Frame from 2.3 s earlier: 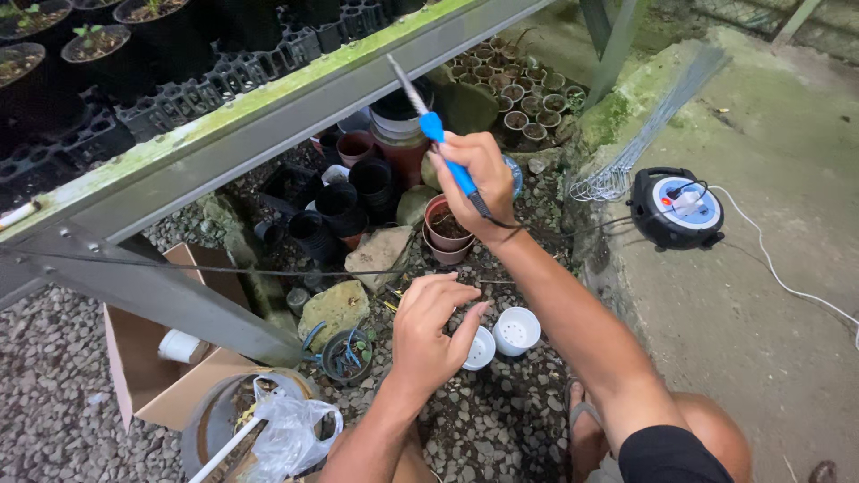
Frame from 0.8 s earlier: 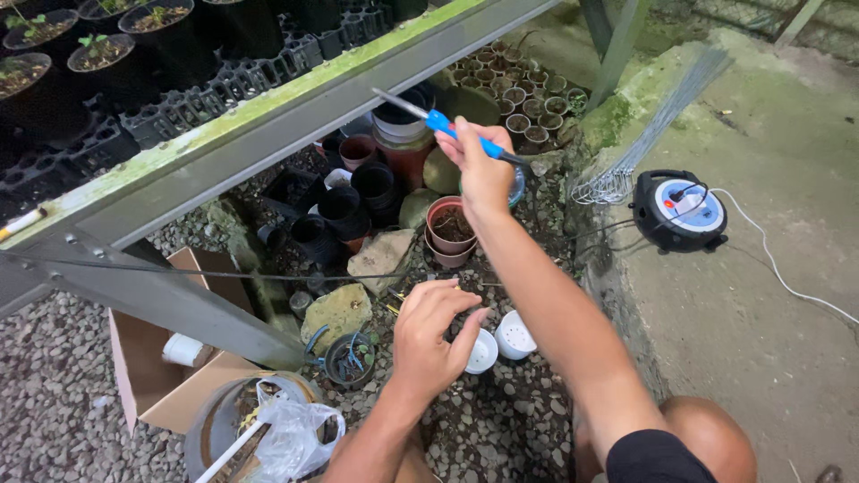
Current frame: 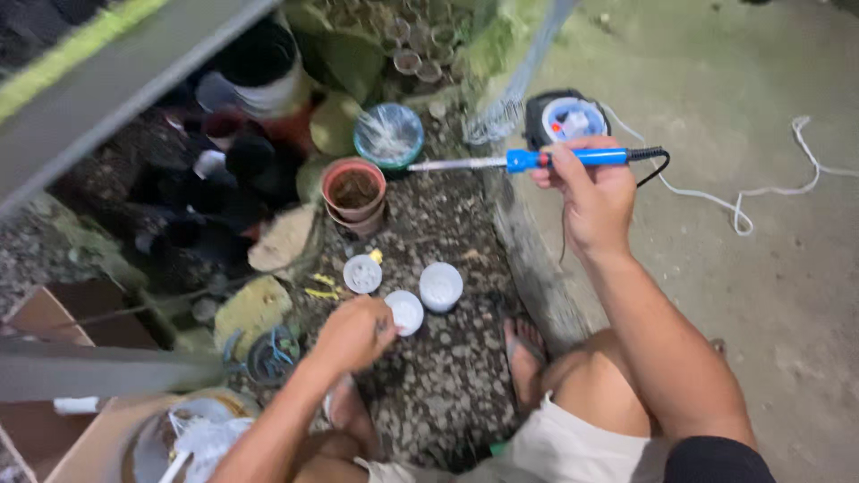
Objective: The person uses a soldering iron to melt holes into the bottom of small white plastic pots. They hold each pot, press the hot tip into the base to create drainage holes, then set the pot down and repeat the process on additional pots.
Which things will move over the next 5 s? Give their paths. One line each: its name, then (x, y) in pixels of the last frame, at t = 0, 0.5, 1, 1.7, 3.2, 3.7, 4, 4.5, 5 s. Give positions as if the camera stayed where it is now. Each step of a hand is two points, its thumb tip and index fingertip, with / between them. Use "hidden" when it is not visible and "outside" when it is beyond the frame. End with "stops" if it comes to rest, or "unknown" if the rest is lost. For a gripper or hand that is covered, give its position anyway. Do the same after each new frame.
blue soldering iron: (534, 160) (542, 178) (536, 177) (527, 153) (545, 277) (543, 292) (539, 292) (537, 291) (530, 288)
small white plastic pot: (440, 284) (440, 284) (439, 283) (430, 244) (365, 234) stops
left hand: (399, 332)/(390, 329) (434, 278)/(418, 269) (426, 272)/(413, 267) (411, 237)/(409, 237) (382, 257)/(356, 218) stops
right hand: (559, 155)/(567, 150) (553, 178)/(571, 168) (544, 177)/(561, 168) (523, 162)/(531, 150) (570, 295)/(604, 270) (562, 314)/(599, 289) (562, 310)/(596, 286) (559, 314)/(589, 288) (551, 312)/(573, 289)

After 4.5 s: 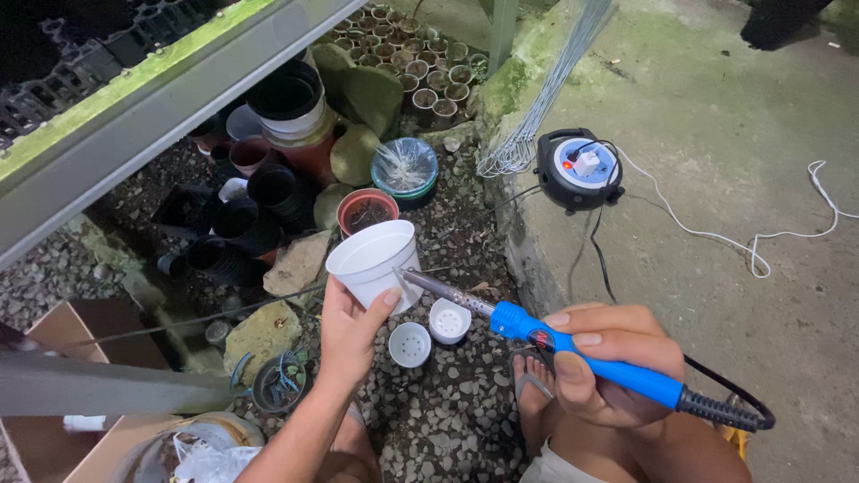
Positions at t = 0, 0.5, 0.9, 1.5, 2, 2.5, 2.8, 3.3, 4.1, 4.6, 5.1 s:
blue soldering iron: (542, 334) (536, 330) (532, 331) (529, 331) (529, 329) (610, 304) (589, 196) (583, 182) (592, 196) (494, 325) (512, 332)
left hand: (394, 292)/(367, 249) (395, 289)/(366, 246) (395, 287)/(365, 245) (396, 289)/(365, 245) (396, 287)/(365, 245) (382, 288)/(358, 247) (375, 287)/(363, 248) (363, 281)/(365, 246) (402, 307)/(367, 248) (414, 319)/(374, 251) (409, 322)/(377, 261)
right hand: (564, 359)/(595, 333) (557, 356)/(579, 333) (550, 356)/(575, 332) (550, 355)/(568, 335) (548, 354)/(570, 332) (652, 311)/(678, 303) (632, 192)/(637, 189) (620, 172)/(616, 174) (631, 198)/(636, 193) (506, 360)/(539, 339) (529, 370)/(565, 351)

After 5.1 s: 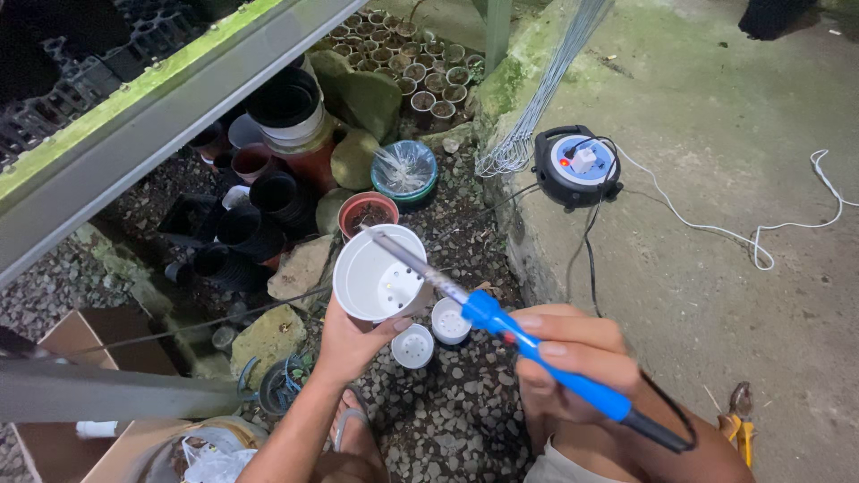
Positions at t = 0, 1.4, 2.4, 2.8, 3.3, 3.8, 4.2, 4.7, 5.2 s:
blue soldering iron: (505, 329) (526, 370) (505, 352) (504, 352) (501, 349) (496, 348) (494, 348) (501, 351) (581, 238)
small white plastic pot: (381, 275) (373, 259) (371, 260) (372, 259) (369, 258) stops
left hand: (408, 323)/(376, 262) (394, 292)/(358, 256) (397, 290)/(358, 259) (397, 290)/(357, 256) (396, 289)/(356, 257) (396, 288)/(350, 260) (396, 287)/(349, 260) (398, 288)/(351, 260) (370, 279)/(364, 245)
right hand: (523, 366)/(557, 346) (543, 402)/(577, 389) (520, 382)/(552, 364) (520, 380)/(552, 361) (516, 376)/(546, 359) (504, 374)/(539, 361) (502, 373)/(537, 358) (506, 371)/(546, 354) (607, 247)/(631, 249)

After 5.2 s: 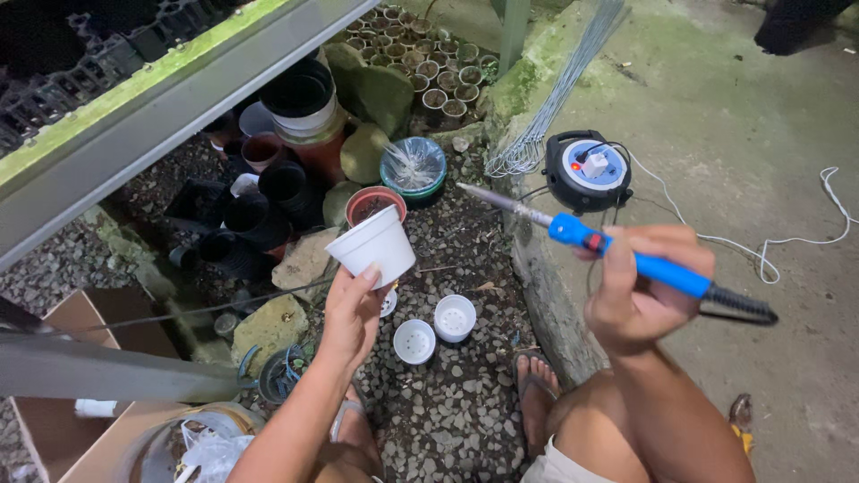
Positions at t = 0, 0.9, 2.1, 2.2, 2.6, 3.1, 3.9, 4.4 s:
blue soldering iron: (593, 240) (599, 217) (542, 215) (536, 218) (555, 209) (509, 236) (510, 236) (543, 344)
small white plastic pot: (373, 250) (376, 261) (417, 285) (418, 286) (414, 284) (412, 282) (410, 279) (381, 254)
left hand: (379, 271)/(373, 238) (406, 304)/(376, 246) (428, 337)/(399, 258) (429, 336)/(398, 259) (432, 335)/(387, 261) (435, 332)/(390, 262) (431, 328)/(391, 259) (405, 287)/(366, 246)
right hand: (620, 250)/(643, 253) (626, 219)/(643, 222) (590, 204)/(579, 202) (581, 208)/(572, 206) (602, 199)/(591, 198) (553, 223)/(545, 218) (558, 224)/(551, 217) (568, 372)/(606, 348)

